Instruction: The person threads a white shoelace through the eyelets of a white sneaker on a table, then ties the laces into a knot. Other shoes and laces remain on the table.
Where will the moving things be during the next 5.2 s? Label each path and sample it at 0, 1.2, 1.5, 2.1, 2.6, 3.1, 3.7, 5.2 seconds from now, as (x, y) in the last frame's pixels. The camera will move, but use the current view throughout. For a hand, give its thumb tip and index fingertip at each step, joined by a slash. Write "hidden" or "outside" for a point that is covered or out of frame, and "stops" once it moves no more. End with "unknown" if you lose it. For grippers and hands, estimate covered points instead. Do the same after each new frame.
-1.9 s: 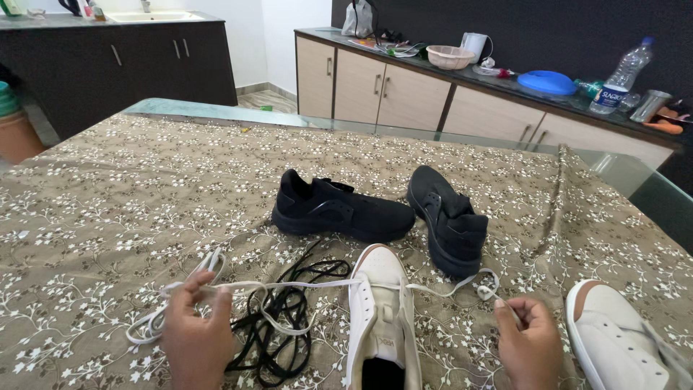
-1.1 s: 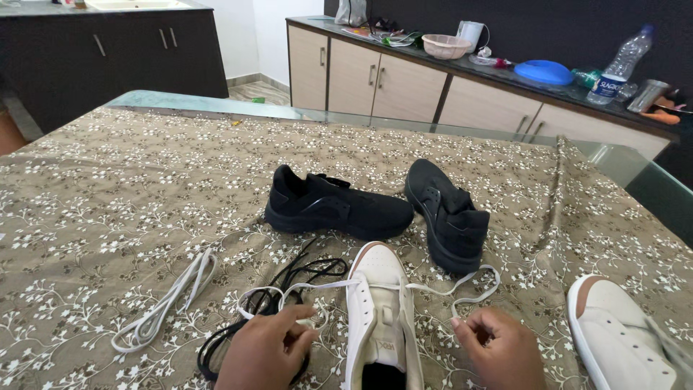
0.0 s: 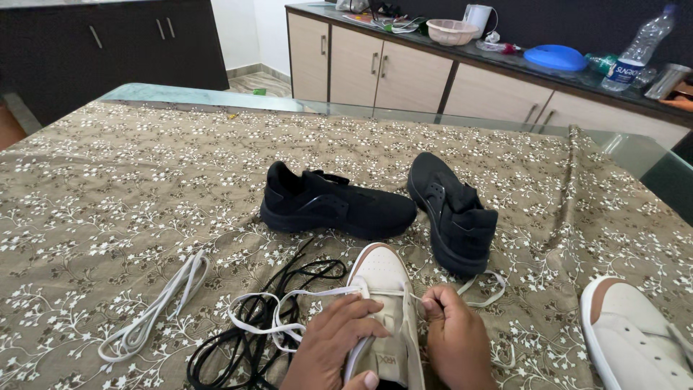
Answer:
left hand: (381, 372)/(381, 330) (377, 383)/(379, 329) (379, 380)/(379, 329) (378, 364)/(376, 320) (272, 308)/(267, 310) (276, 341)/(275, 319) (226, 294)/(228, 292) (212, 300)/(197, 294)
right hand: (427, 296)/(428, 298) (448, 290)/(457, 270) (423, 302)/(429, 298) (468, 290)/(467, 281) (509, 317)/(510, 320) (469, 330)/(489, 333) (474, 346)/(480, 314) (544, 338)/(547, 332)

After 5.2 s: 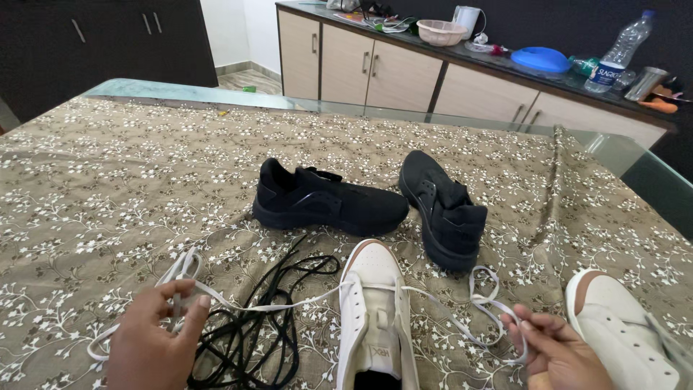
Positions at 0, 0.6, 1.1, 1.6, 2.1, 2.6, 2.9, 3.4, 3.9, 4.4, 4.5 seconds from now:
white shoelace: (376, 286) (378, 286) (377, 285) (377, 286) (378, 287) (376, 288) (376, 288) (375, 285) (367, 281) (358, 285) (358, 285)
left hand: (206, 297)/(191, 291) (178, 300)/(197, 273) (239, 308)/(235, 305) (282, 302)/(287, 296) (371, 377)/(372, 356) (360, 362)/(364, 346) (247, 287)/(246, 274) (285, 295)/(278, 290) (350, 297)/(367, 293) (344, 299)/(342, 296) (342, 299)/(342, 295)
right hand: (531, 328)/(534, 322) (535, 344)/(525, 311) (507, 335)/(509, 314) (465, 332)/(462, 324) (401, 362)/(404, 353) (405, 358)/(406, 348) (453, 325)/(448, 312) (430, 310)/(429, 309) (379, 276)/(374, 276) (371, 295)/(370, 297) (368, 295)/(369, 296)

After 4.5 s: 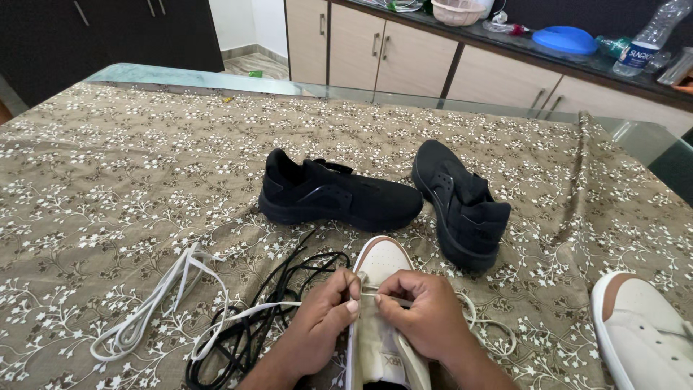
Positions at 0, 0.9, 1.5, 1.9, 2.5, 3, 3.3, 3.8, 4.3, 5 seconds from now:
white shoelace: (370, 291) (367, 290) (367, 291) (383, 293) (385, 290) (388, 290) (387, 287) (389, 291) (391, 293) (388, 287)
white sneaker with brown toe trim: (379, 325) (383, 320) (382, 319) (385, 314) (386, 300) stops
left hand: (354, 308)/(353, 302) (354, 298)/(360, 289) (358, 298)/(362, 292) (345, 290)/(347, 288) (301, 257)/(310, 262) (346, 292)/(341, 301) (311, 256)/(310, 279) (322, 259)/(316, 267) (353, 285)/(344, 301) (312, 251)/(341, 276)
right hand: (381, 301)/(382, 301) (375, 298)/(376, 299) (373, 304)/(371, 294) (406, 291)/(403, 276) (480, 253)/(480, 241) (502, 234)/(481, 243) (497, 234)/(479, 242) (481, 240)/(472, 244) (478, 242)/(466, 250) (460, 249)/(462, 256)

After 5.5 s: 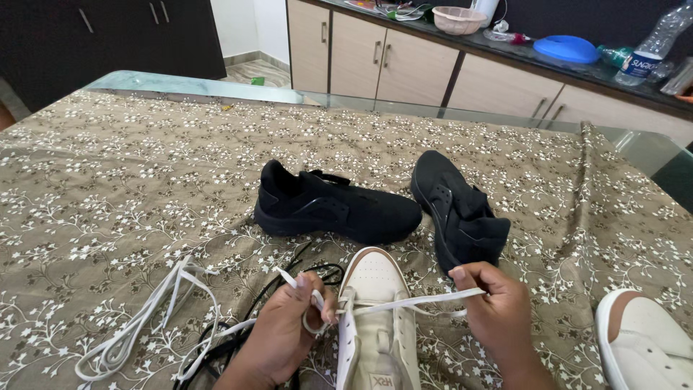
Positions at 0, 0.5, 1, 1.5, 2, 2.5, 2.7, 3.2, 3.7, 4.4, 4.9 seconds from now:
white shoelace: (379, 308) (379, 309) (379, 311) (377, 312) (376, 308) (376, 311) (374, 312) (372, 311) (374, 312) (356, 312) (341, 324)
left hand: (302, 272)/(320, 296) (265, 262)/(286, 293) (343, 316)/(321, 317) (317, 278)/(326, 306) (318, 282)/(310, 291) (349, 312)/(331, 319) (326, 292)/(315, 314) (303, 280)/(293, 295) (350, 316)/(335, 317) (289, 283)/(275, 305) outside
right hand: (456, 271)/(453, 275) (448, 274)/(447, 281) (451, 271)/(451, 278) (444, 280)/(441, 283) (440, 287)/(437, 287) (440, 288)/(431, 293) (428, 298)/(427, 293) (416, 304)/(415, 296) (411, 308)/(410, 299) (407, 316)/(402, 302) (409, 317)/(403, 304)

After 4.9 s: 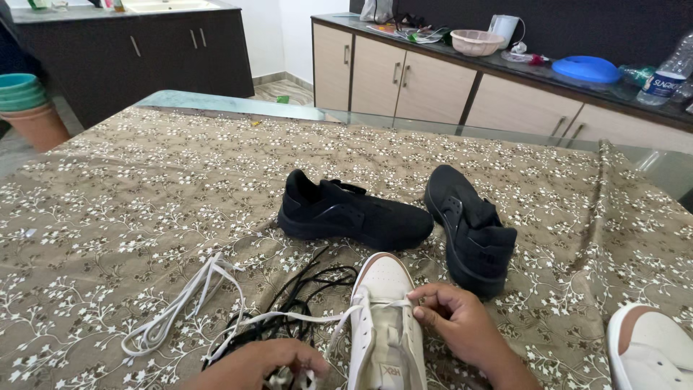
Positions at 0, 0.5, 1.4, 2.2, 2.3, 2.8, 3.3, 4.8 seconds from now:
white shoelace: (352, 311) (342, 315) (368, 311) (401, 300) (395, 294) (376, 277) (383, 270) (362, 270)
left hand: outside/(320, 370) (266, 328)/(256, 310) (366, 325)/(380, 315) (353, 293)/(367, 269) (330, 278)/(342, 268) (293, 278)/(294, 269) (334, 290)/(332, 280) (414, 319)/(412, 303)
right hand: (415, 311)/(410, 300) (415, 313)/(409, 301) (478, 320)/(443, 310) (517, 324)/(473, 319) (520, 298)/(479, 300) (483, 271)/(471, 255) (467, 274)/(459, 260) (417, 316)/(419, 310)

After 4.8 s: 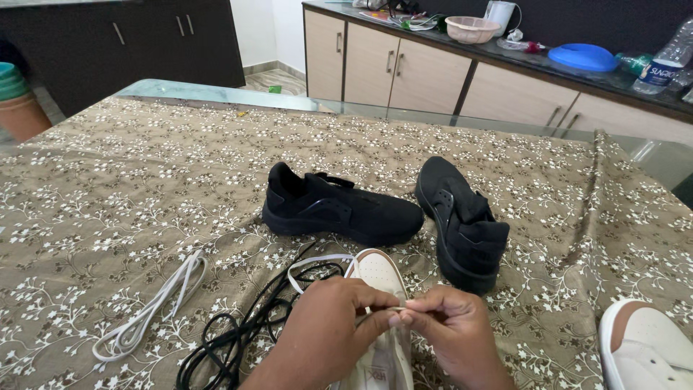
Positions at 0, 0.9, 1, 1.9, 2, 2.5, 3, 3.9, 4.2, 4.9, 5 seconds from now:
white shoelace: (346, 271) (335, 263) (335, 264) (334, 262) (333, 262) (335, 262) (374, 295) (367, 294) (368, 293) (385, 303) (385, 305)
white sneaker with brown toe trim: (379, 330) (380, 332) (380, 333) (385, 332) (384, 332) (385, 329) (381, 318) (375, 314) stops
left hand: (399, 324)/(398, 307) (387, 306)/(388, 299) (389, 308)/(389, 304) (399, 318)/(400, 290) (400, 316)/(404, 289) (401, 325)/(410, 290) (364, 310)/(358, 272) (320, 289)/(308, 261) (319, 290)/(311, 265) (335, 284)/(336, 273) (329, 288)/(334, 274)
right hand: (406, 317)/(408, 311) (407, 333)/(408, 321) (406, 335)/(409, 320) (409, 328)/(414, 313) (405, 330)/(413, 313) (406, 327)/(411, 312) (421, 303)/(426, 300) (406, 317)/(413, 313) (414, 302)/(421, 318) (530, 253)/(515, 273) (506, 253)/(501, 282)

